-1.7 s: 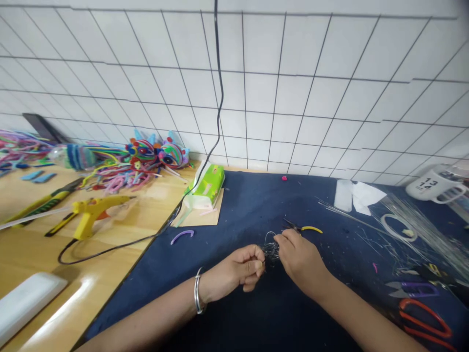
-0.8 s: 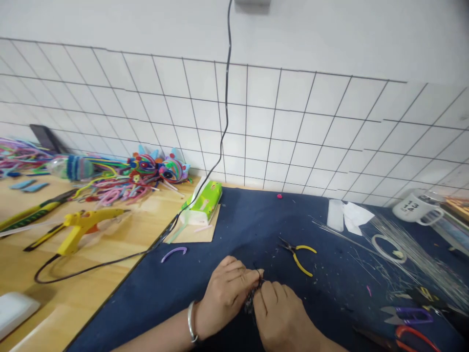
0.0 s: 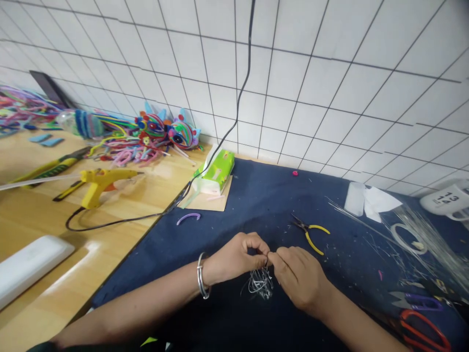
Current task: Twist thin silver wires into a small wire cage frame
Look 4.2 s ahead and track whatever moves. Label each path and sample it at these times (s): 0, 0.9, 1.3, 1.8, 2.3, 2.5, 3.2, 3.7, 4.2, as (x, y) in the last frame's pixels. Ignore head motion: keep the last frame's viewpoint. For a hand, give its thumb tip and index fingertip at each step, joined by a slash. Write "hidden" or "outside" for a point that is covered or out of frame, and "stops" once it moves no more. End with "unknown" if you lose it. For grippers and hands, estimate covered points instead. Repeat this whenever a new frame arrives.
small silver wire cage frame: (260, 280) (269, 260) (275, 256) (273, 248) (275, 252) (278, 254) (272, 245) (265, 232) (266, 233)
left hand: (270, 260)/(269, 262) (262, 252)/(268, 256) (253, 234)/(249, 238) (267, 257)/(267, 261) (274, 261)/(274, 262) (276, 265)/(278, 262) (265, 251)/(270, 254) (270, 254)/(271, 256) (263, 256)/(264, 254)
right hand: (278, 267)/(269, 258) (276, 264)/(272, 261) (276, 260)/(272, 255) (271, 260)/(269, 256) (275, 260)/(274, 260) (279, 258)/(277, 263) (281, 254)/(279, 257) (271, 267)/(268, 273) (271, 266)/(262, 271)

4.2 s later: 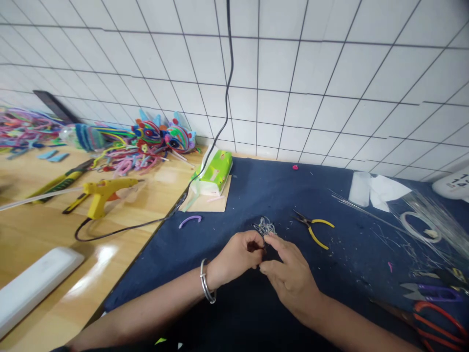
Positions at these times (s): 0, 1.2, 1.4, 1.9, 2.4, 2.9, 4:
small silver wire cage frame: (265, 232) (274, 232) (274, 234) (273, 235) (275, 238) (273, 240) (271, 240)
left hand: (264, 255)/(264, 253) (267, 240)/(268, 243) (269, 244)/(269, 248) (269, 246)/(268, 249) (270, 250)/(269, 255) (265, 255)/(269, 257) (269, 252)/(266, 253)
right hand: (271, 265)/(262, 270) (279, 241)/(274, 243) (277, 246)/(275, 249) (279, 247)/(276, 250) (280, 251)/(278, 254) (279, 248)/(279, 253) (277, 251)/(274, 254)

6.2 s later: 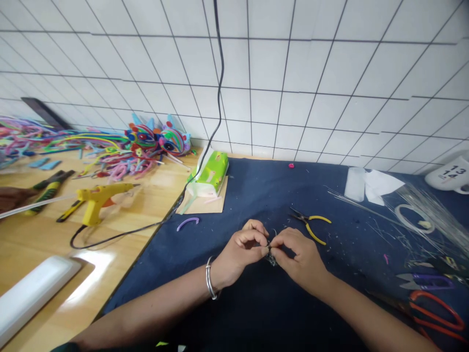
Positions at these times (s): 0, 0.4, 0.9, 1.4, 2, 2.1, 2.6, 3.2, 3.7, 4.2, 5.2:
left hand: (269, 251)/(267, 250) (269, 248)/(268, 249) (267, 246)/(269, 247) (269, 246)/(271, 248) (269, 245)/(272, 249) (270, 245)/(272, 249) (262, 256)/(269, 250) (270, 261)/(271, 245) (260, 251)/(270, 232) (261, 250)/(271, 234) (275, 265)/(270, 255)
right hand: (275, 248)/(275, 253) (278, 251)/(270, 250) (275, 251)/(269, 248) (277, 248)/(271, 251) (279, 247)/(276, 255) (279, 246)/(276, 256) (289, 239)/(285, 244) (288, 238)/(285, 242) (285, 244)/(281, 252) (281, 245)/(279, 245) (289, 251)/(287, 257)

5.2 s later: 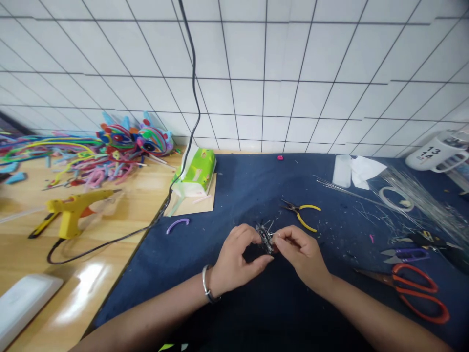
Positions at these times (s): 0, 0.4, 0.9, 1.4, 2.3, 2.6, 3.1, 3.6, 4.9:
small silver wire cage frame: (265, 240) (269, 233) (269, 232) (272, 225) (269, 223) (271, 224) (267, 224) (265, 235) (260, 235)
left hand: (267, 255)/(261, 247) (265, 240)/(263, 246) (261, 236)/(260, 229) (261, 232)/(256, 235) (257, 229)/(253, 231) (259, 233)/(265, 225) (259, 239)/(266, 239) (260, 251)/(272, 248) (239, 238)/(246, 241)
right hand: (279, 240)/(278, 246) (278, 241)/(277, 246) (279, 231)/(278, 237) (285, 224)/(284, 230) (281, 234)/(279, 239) (280, 235)/(279, 240) (284, 230)/(284, 237) (276, 252)/(272, 255) (293, 231)/(284, 228)

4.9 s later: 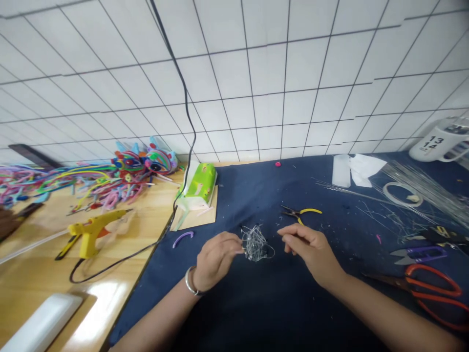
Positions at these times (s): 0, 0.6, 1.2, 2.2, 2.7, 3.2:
small silver wire cage frame: (256, 243) (253, 241) (255, 249) (261, 259) (267, 271) (267, 275)
left hand: (236, 248)/(242, 250) (233, 237)/(232, 241) (235, 242)/(235, 245) (250, 257)/(251, 258) (257, 270)/(262, 275) (250, 276)/(262, 273)
right hand: (287, 237)/(279, 235) (272, 257)/(270, 254) (277, 251)/(273, 247) (278, 250)/(271, 240) (271, 266)/(266, 266) (270, 270)/(268, 271)

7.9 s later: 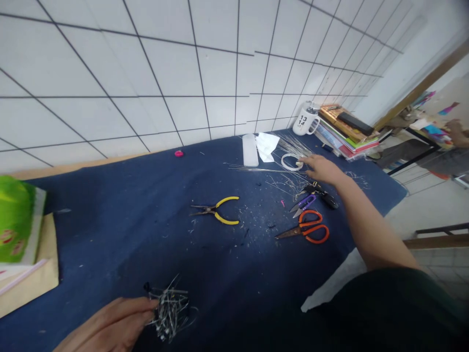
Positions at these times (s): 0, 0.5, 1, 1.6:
right hand: (308, 173)/(302, 161) (300, 174)/(299, 171) (260, 189)/(261, 193) (255, 213)/(251, 215)

